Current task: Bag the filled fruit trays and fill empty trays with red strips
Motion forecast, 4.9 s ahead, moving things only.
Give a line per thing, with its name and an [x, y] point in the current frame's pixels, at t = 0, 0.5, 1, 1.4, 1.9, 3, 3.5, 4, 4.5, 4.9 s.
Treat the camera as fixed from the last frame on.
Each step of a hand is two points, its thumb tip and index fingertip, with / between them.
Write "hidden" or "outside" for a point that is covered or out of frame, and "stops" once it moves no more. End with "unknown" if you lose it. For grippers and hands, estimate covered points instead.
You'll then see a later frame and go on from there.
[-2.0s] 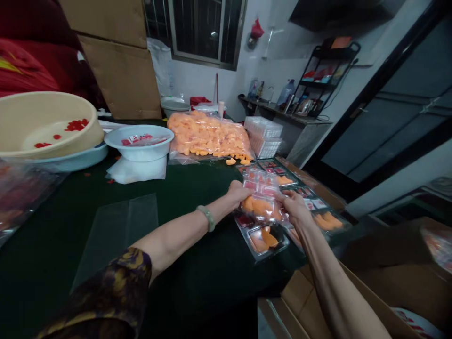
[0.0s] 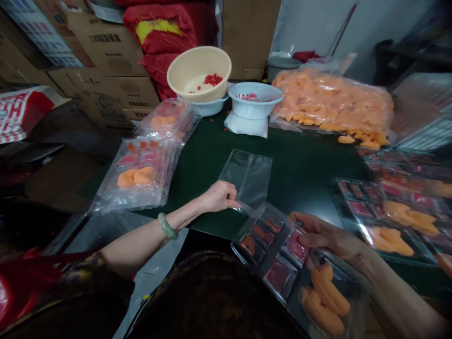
filled clear fruit tray: [297, 273] [304, 286] [297, 281] [300, 265] [293, 255] [261, 241] [246, 209] [235, 181] [228, 161] [227, 161]
clear plastic bag: [245, 181] [244, 181] [252, 176] [243, 175] [249, 169] [259, 169] [248, 166] [238, 167] [228, 161] [227, 161]
left hand: [243, 207]/[229, 205] [243, 201]/[234, 206] [256, 202]/[258, 203] [262, 197]/[279, 199] [262, 198]/[279, 200] [238, 208]/[243, 212] [228, 193]/[232, 199] [215, 195]/[218, 202] [208, 200]/[215, 202] [209, 195]/[213, 184]
right hand: [301, 241]/[296, 232] [306, 250]/[301, 241] [299, 246]/[296, 237] [305, 234]/[298, 201] [303, 228]/[290, 203] [285, 222]/[289, 212] [254, 244]/[252, 211] [236, 213]/[239, 199] [227, 185]/[233, 184] [226, 185]/[223, 186]

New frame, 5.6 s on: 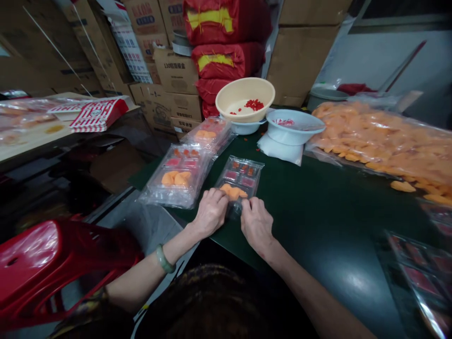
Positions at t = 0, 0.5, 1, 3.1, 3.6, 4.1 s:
filled clear fruit tray: outside outside outside hidden hidden [347, 231]
clear plastic bag: hidden hidden hidden hidden [280, 149] [290, 146]
left hand: [226, 205]/[230, 201] [214, 206]/[223, 206] unknown
right hand: [246, 209]/[241, 207] [253, 215]/[247, 212] [255, 236]/[251, 224] unknown

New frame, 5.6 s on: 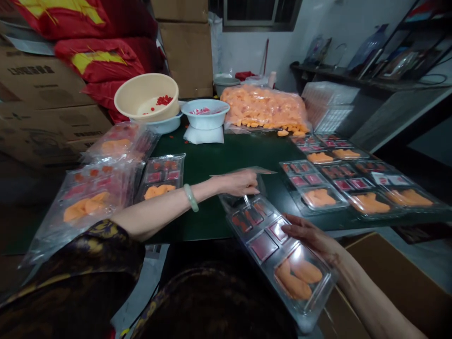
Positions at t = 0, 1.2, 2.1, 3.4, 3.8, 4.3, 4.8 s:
filled clear fruit tray: [280, 254] [280, 248] [259, 242] [239, 227] [235, 203] [215, 176] [206, 170]
clear plastic bag: [244, 186] [254, 187] [241, 196] [230, 185] [231, 184] [212, 169] [205, 169]
left hand: [260, 193]/[246, 193] [242, 193]/[241, 198] [228, 215]/[237, 206] [219, 209]/[231, 203] [219, 207]/[226, 206] [203, 201]/[213, 192] [209, 203]/[213, 205]
right hand: [284, 229]/[278, 224] [292, 227]/[287, 205] [272, 225]/[273, 213] [258, 264]/[246, 222] [245, 236]/[242, 211] [225, 201]/[228, 189] [214, 189]/[220, 187]

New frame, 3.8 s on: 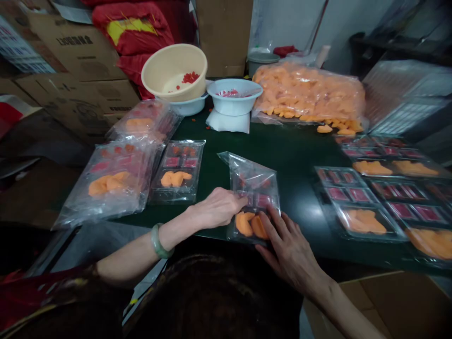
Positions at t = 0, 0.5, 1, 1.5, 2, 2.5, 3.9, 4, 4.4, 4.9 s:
filled clear fruit tray: [253, 207] [236, 172] [227, 164] [236, 172] [237, 174] [184, 163] [177, 165] stops
filled clear fruit tray: [354, 203] [354, 203] [354, 203] [354, 203] [354, 203] [354, 203] [309, 189] [309, 189] [305, 191] [306, 187]
clear plastic bag: [252, 186] [234, 164] [227, 163] [236, 174] [237, 176] [184, 164] [177, 165] stops
left hand: [235, 207]/[242, 207] [218, 197]/[229, 189] [224, 200]/[228, 203] [214, 185]/[216, 190] [231, 189]/[228, 194] [175, 192]/[178, 190] [301, 211]/[305, 198] [284, 184]/[286, 177] [227, 134]/[225, 132] [237, 119]/[225, 123]
right hand: [259, 244]/[260, 216] [241, 201]/[247, 188] [231, 185]/[238, 184] [241, 193]/[248, 200] [272, 205]/[272, 202] [201, 168]/[207, 163] [316, 178]/[322, 179] [317, 179]/[322, 178] [321, 180]/[325, 177] [323, 181]/[325, 178]

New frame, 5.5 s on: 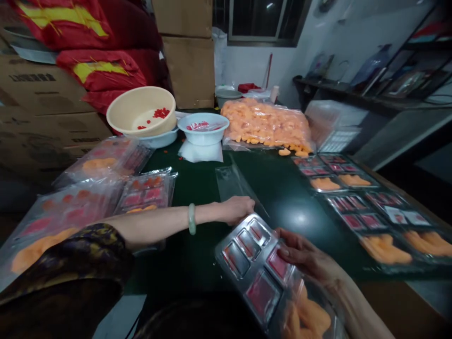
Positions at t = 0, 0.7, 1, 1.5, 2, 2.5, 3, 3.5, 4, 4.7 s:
filled clear fruit tray: [272, 281] [294, 333] [284, 317] [278, 323] [268, 315] [239, 274] [245, 276] [238, 251] [220, 228] [214, 215]
clear plastic bag: [237, 186] [237, 200] [239, 201] [243, 204] [244, 207] [231, 207] [238, 202] [227, 202] [217, 207] [215, 209]
left hand: [246, 222]/[243, 222] [254, 246]/[246, 252] unknown
right hand: [283, 251]/[277, 243] [298, 298]/[290, 273] [293, 293]/[291, 245] [290, 297]/[283, 257] [286, 299]/[284, 260] [257, 263]/[261, 250] [259, 196]/[262, 181] [238, 296]/[237, 267] [214, 272]/[226, 262] [225, 262]/[228, 242]

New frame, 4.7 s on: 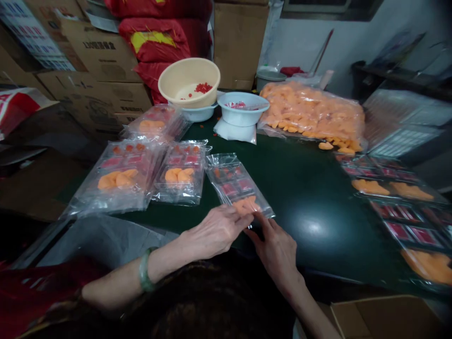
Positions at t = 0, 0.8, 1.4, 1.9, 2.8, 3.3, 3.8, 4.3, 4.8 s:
filled clear fruit tray: [239, 191] [250, 188] [259, 192] [219, 167] [187, 164] stops
filled clear fruit tray: [362, 176] [362, 176] [362, 176] [362, 176] [362, 176] [356, 170] [323, 171] [299, 183] [300, 186]
clear plastic bag: [237, 188] [249, 189] [259, 192] [219, 170] [188, 164] stops
left hand: [238, 227]/[256, 219] [221, 235]/[232, 228] [249, 196]/[249, 206] [203, 177]/[201, 184] [291, 235]/[285, 237] [366, 186]/[366, 179] [324, 174]/[323, 170] [268, 162]/[271, 161] [242, 136]/[240, 135]
right hand: [251, 227]/[256, 212] [243, 208]/[249, 213] [261, 217]/[270, 229] [266, 214]/[255, 210] [335, 189]/[330, 179] [370, 174]/[371, 172] [330, 165]/[333, 169] [307, 175]/[312, 174] [308, 174]/[309, 174]

